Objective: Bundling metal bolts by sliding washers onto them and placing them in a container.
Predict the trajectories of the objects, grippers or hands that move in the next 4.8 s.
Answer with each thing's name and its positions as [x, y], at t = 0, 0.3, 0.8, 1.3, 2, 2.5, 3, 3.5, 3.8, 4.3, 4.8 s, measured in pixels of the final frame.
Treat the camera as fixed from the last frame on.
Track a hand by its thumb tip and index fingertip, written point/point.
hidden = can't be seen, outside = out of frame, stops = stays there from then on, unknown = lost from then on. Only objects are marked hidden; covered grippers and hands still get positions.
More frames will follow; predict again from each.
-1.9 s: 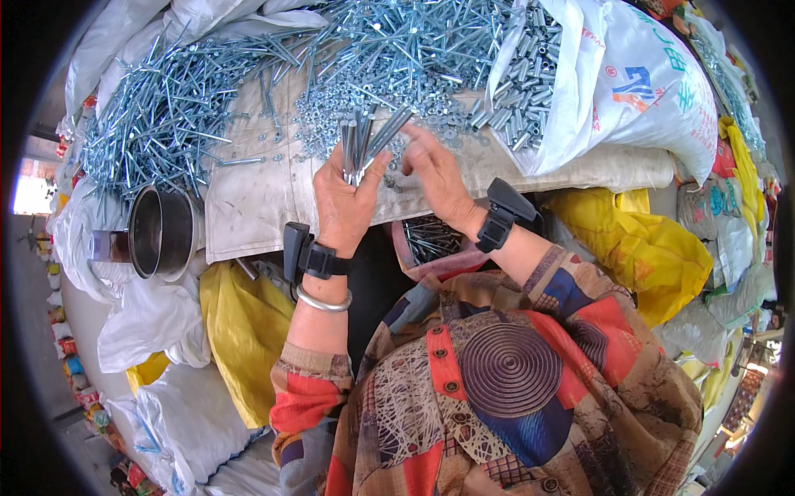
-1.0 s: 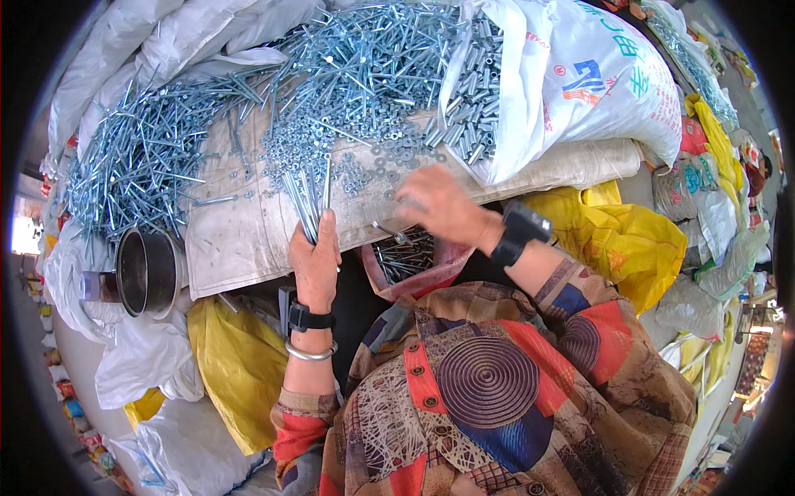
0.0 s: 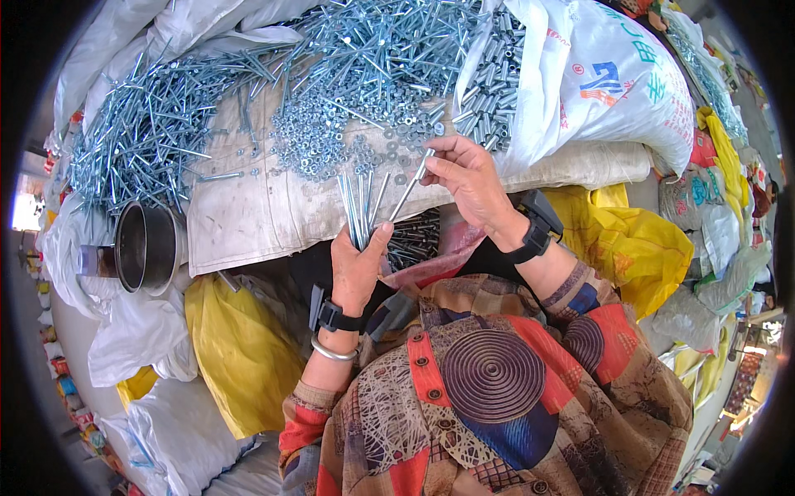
bundle of long silver bolts: [358, 211] [357, 215] [311, 214] [306, 217] [309, 217] [323, 214] stops
long silver bolt: [405, 196] [404, 203] [348, 207] [342, 209] [345, 205] [363, 203] stops
short metal sleeve: [424, 165] [416, 183] [347, 214] [340, 217] [343, 213] [359, 211] stops
small flat washer: hidden hidden hidden hidden hidden [370, 178] [366, 180] [369, 176] [365, 180] [359, 201] [359, 201]
left hand: [388, 225]/[380, 236] [386, 230]/[377, 237] [332, 218]/[340, 230] [326, 222]/[331, 232] [332, 223]/[336, 232] [352, 222]/[345, 231] stops
right hand: [431, 159]/[425, 148] [421, 182]/[418, 170] [413, 178]/[407, 171] [370, 178]/[367, 175] [370, 179]/[366, 174] [375, 185]/[374, 177] [379, 183]/[370, 173] [374, 179]/[375, 167] [372, 183]/[369, 163] [404, 133]/[402, 132] [400, 135]/[394, 132]

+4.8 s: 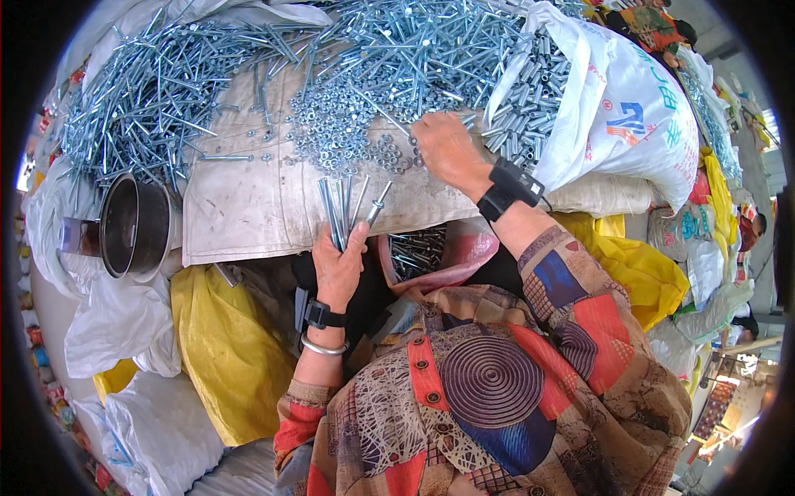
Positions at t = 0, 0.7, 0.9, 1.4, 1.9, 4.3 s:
bundle of long silver bolts: [337, 215] [338, 215] [339, 213] [338, 200] [295, 179] [352, 160]
long silver bolt: [376, 207] [378, 212] [383, 209] [381, 199] [389, 178] [382, 146]
short metal sleeve: [373, 215] [374, 217] [378, 216] [378, 209] [389, 185] hidden
left hand: [364, 223]/[358, 231] [366, 227]/[358, 232] [363, 222]/[360, 232] [361, 207]/[370, 216] [339, 188]/[334, 193] [387, 175]/[375, 169]
right hand: [426, 140]/[420, 136] [394, 191]/[391, 182] [388, 205]/[383, 203] [390, 191]/[381, 192] [392, 177]/[392, 170] [406, 174]/[395, 150]

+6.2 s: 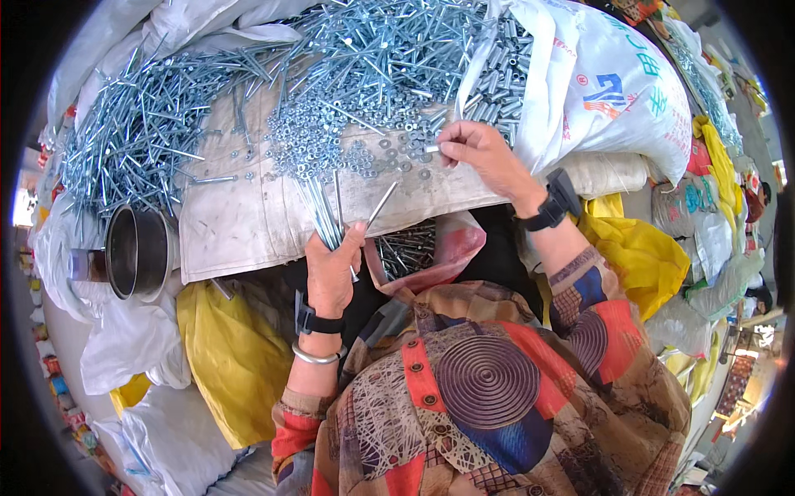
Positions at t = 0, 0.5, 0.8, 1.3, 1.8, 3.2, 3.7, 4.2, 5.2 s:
bundle of long silver bolts: [325, 216] [325, 213] [339, 213] [289, 221] [287, 223] [307, 221] [303, 222] [304, 223] [314, 227]
long silver bolt: [381, 206] [394, 205] [382, 230] [331, 220] [331, 221] [357, 203] [353, 203] [354, 205] [366, 210]
short metal sleeve: [432, 149] [415, 184] [384, 228] [328, 228] [328, 230] [350, 215] [347, 215] [349, 215] [361, 220]
small flat washer: hidden hidden hidden hidden hidden [369, 178] [351, 209] [353, 210] [365, 214]
left hand: [360, 225]/[356, 236] [369, 227]/[357, 240] [365, 224]/[362, 236] [309, 223]/[316, 238] [311, 227]/[318, 236] [348, 223]/[337, 241] [341, 224]/[333, 238] [343, 224]/[333, 239] [353, 228]/[348, 246]
right hand: [444, 150]/[439, 147] [424, 174]/[418, 176] [394, 213]/[386, 212] [411, 164]/[411, 158] [412, 163]/[413, 157] [378, 181]/[374, 172] [397, 127]/[392, 119] [384, 149]/[387, 142] [387, 194]/[378, 181]

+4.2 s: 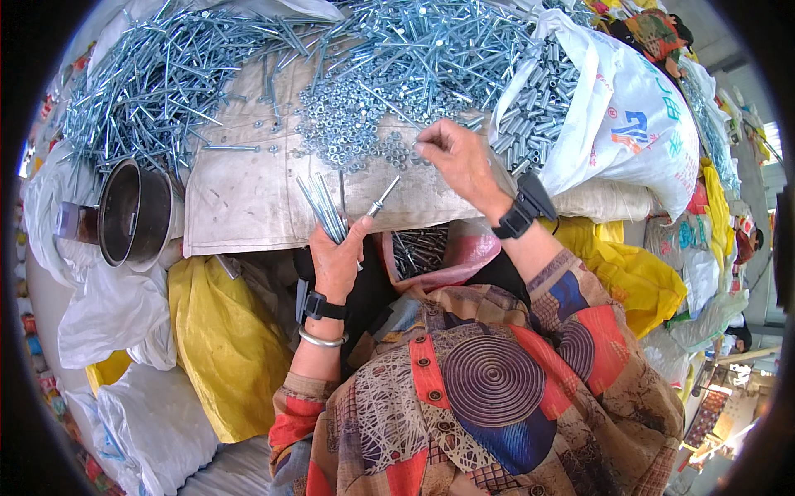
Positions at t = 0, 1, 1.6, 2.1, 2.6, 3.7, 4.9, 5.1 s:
bundle of long silver bolts: [325, 211] [339, 217] [331, 211] [358, 144] [372, 145] [386, 142] [348, 149] [350, 167]
long silver bolt: [381, 200] [398, 207] [407, 209] [393, 160] [395, 175] hidden [407, 233] [410, 245]
short metal sleeve: [374, 210] [389, 216] [403, 214] hidden hidden hidden [417, 250] [420, 262]
small flat washer: [379, 205] [393, 211] hidden hidden hidden hidden [408, 235] hidden
left hand: [368, 218]/[354, 232] [379, 224]/[370, 241] [351, 205]/[366, 218] [401, 170]/[393, 157] [403, 160]/[389, 158] [409, 155]/[391, 155] [385, 170]/[391, 178] [396, 188]/[383, 201]
right hand: [421, 149]/[424, 143] [424, 194]/[420, 180] [417, 190]/[406, 199] [392, 181]/[392, 166] [377, 179]/[394, 163] [439, 145]/[429, 125] [413, 218]/[397, 237] [406, 249]/[411, 249]

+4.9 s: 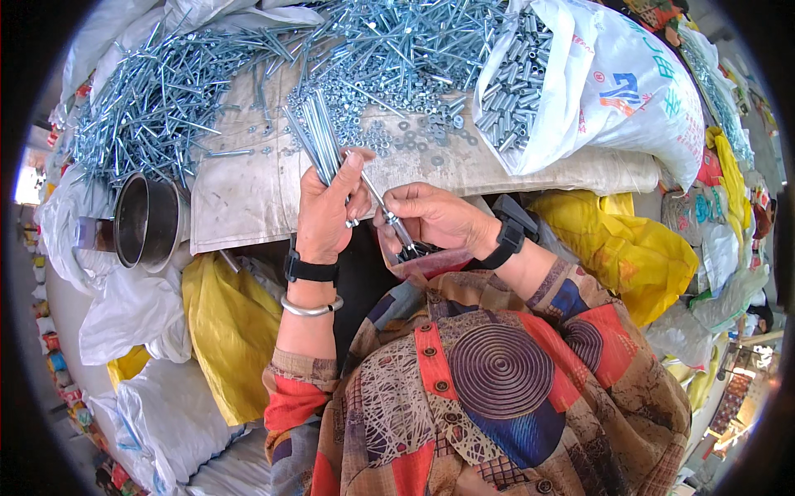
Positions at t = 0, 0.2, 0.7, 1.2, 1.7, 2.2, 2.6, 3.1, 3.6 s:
bundle of long silver bolts: [320, 143] [324, 158] [350, 205] [362, 216] [441, 270] [446, 276] [405, 252] [398, 244] [400, 237]
long silver bolt: [389, 216] [394, 228] [415, 269] [423, 217] hidden hidden hidden hidden hidden
long silver bolt: hidden hidden hidden hidden hidden [460, 284] [439, 243] [429, 236] [433, 227]
short metal sleeve: [400, 232] [406, 244] [426, 285] hidden hidden hidden hidden hidden hidden
left hand: [357, 157]/[365, 165] [370, 173]/[360, 187] [393, 225]/[391, 230] [390, 230]/[392, 242] [458, 295]/[446, 295] [456, 309]/[455, 312] [427, 277]/[428, 285] [419, 266]/[414, 276] [419, 259]/[414, 263]
right hand: [391, 201]/[380, 221] [389, 231]/[396, 232] [412, 276]/[417, 273] [425, 242]/[437, 233] [436, 236]/[410, 214] [461, 233]/[416, 217] [485, 183]/[473, 168] [491, 137]/[489, 130] [467, 181]/[454, 173]

